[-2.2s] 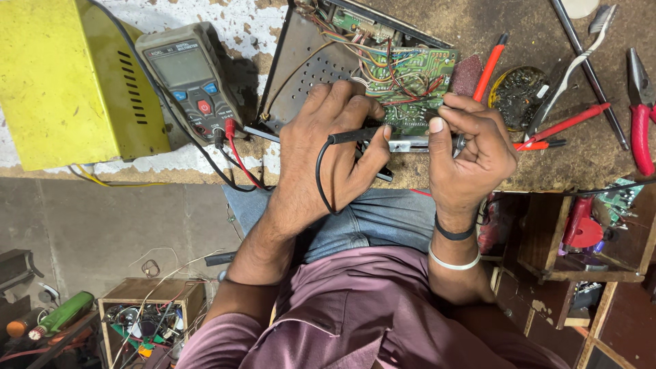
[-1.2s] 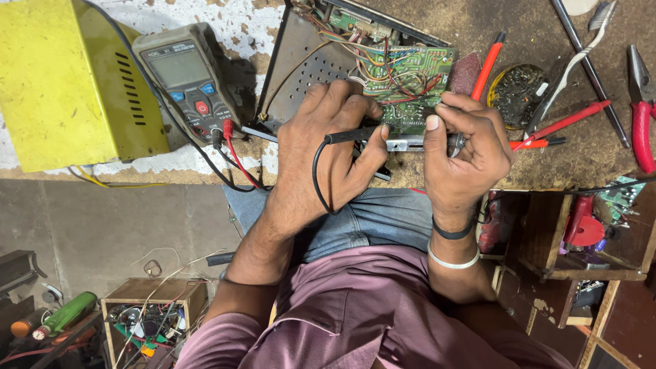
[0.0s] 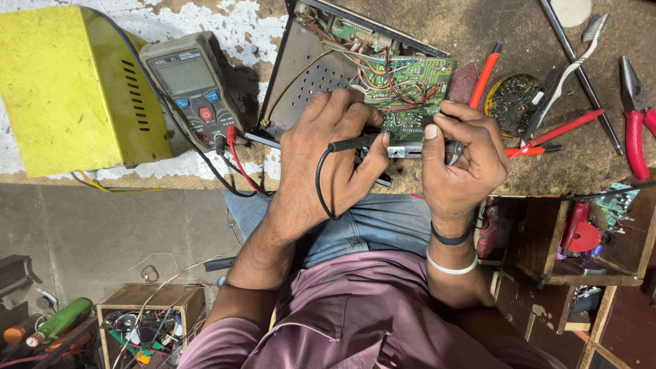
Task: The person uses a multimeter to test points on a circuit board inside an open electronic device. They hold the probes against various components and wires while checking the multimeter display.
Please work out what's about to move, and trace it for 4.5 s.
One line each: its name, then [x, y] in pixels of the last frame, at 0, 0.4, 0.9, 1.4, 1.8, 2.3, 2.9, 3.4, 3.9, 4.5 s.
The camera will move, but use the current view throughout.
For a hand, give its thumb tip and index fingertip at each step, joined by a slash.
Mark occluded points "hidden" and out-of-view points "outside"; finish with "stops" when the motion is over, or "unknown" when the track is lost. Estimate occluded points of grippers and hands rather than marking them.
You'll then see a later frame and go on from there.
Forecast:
small black transistor: [428, 120] [428, 121] [430, 107] [424, 107] [420, 107] [422, 111] [425, 112] [424, 113] [418, 114] [425, 112]
right hand: [429, 123]/[440, 119] [428, 123]/[440, 121] [420, 121]/[428, 110] [421, 118]/[425, 105] [419, 118]/[422, 104] [419, 118]/[426, 104] [427, 117]/[434, 106] [422, 116]/[433, 107] [415, 116]/[422, 105] [423, 115]/[432, 104]

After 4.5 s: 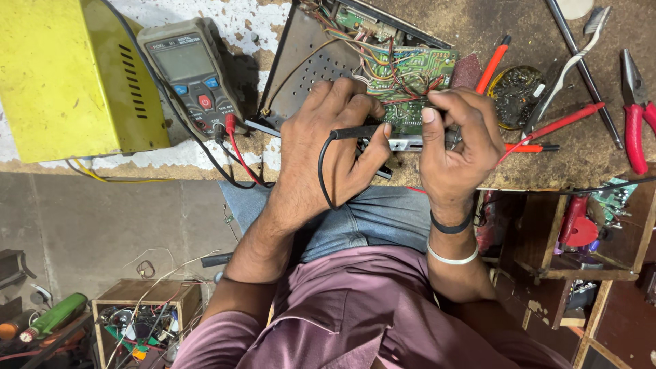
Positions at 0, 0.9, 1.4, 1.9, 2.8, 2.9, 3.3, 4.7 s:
right hand: [426, 106]/[435, 95] [421, 104]/[430, 99] [420, 108]/[431, 94] [420, 107]/[431, 93] [420, 106]/[421, 95] [417, 107]/[418, 98] [420, 105]/[420, 98] [426, 108]/[429, 103]

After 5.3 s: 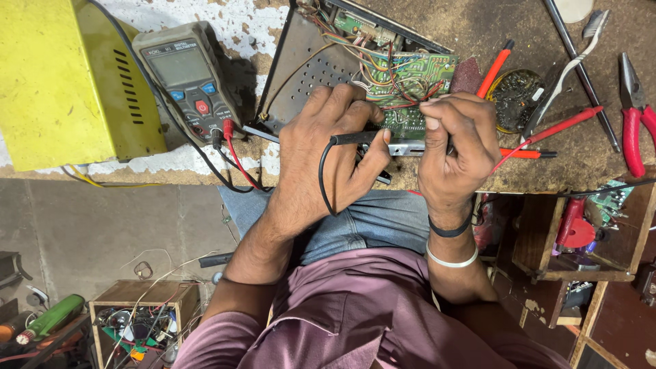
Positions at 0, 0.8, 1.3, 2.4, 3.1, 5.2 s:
right hand: [427, 108]/[428, 103] [417, 112]/[420, 103] [429, 113]/[429, 105] [417, 138]/[428, 115] [438, 133]/[417, 106] [423, 140]/[433, 128]

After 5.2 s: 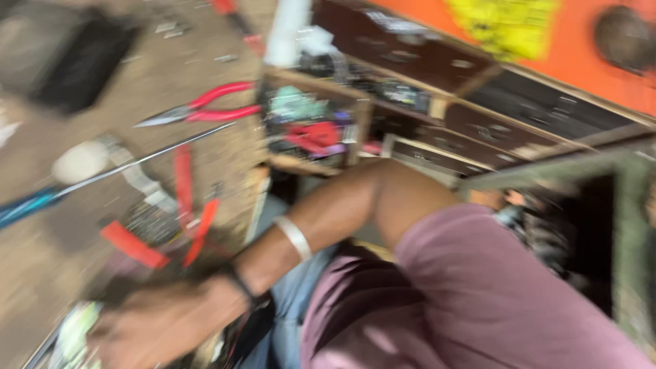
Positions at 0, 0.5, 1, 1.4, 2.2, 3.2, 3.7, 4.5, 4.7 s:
small black transistor: hidden hidden hidden hidden hidden [74, 368] [91, 351] [110, 319] [108, 321]
right hand: [133, 353]/[123, 344] [99, 365]/outside outside outside outside outside [84, 366]/[80, 342] [105, 327]/[106, 313] [102, 332]/[109, 315]

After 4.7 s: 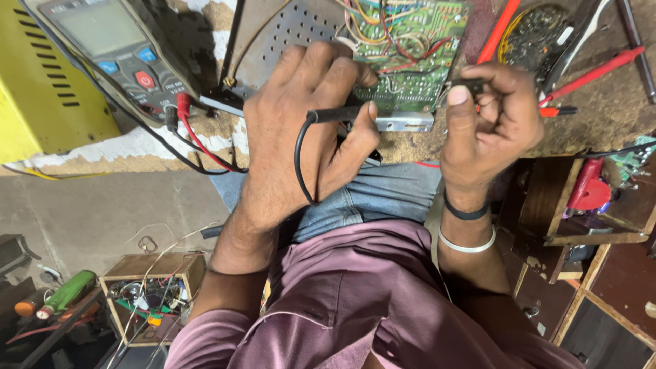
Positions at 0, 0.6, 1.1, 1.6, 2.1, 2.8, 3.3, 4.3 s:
black multimeter probe: [337, 114] [333, 113] [337, 107] [336, 106] [337, 104] [337, 102] [337, 100] [343, 101]
small black transistor: [468, 85] [463, 89] [467, 80] [475, 80] [462, 81] [494, 45] [488, 46] [475, 56]
left hand: [371, 116]/[359, 87] [376, 110]/[365, 81] [373, 110]/[368, 78] [374, 110]/[366, 81] [373, 109]/[365, 78] [372, 106]/[362, 75] stops
right hand: [460, 84]/[470, 80] [455, 84]/[464, 72] [457, 83]/[469, 68] [466, 80]/[479, 62] [457, 80]/[468, 65] [485, 43]/[501, 28] [479, 50]/[496, 32] [470, 58]/[487, 42]

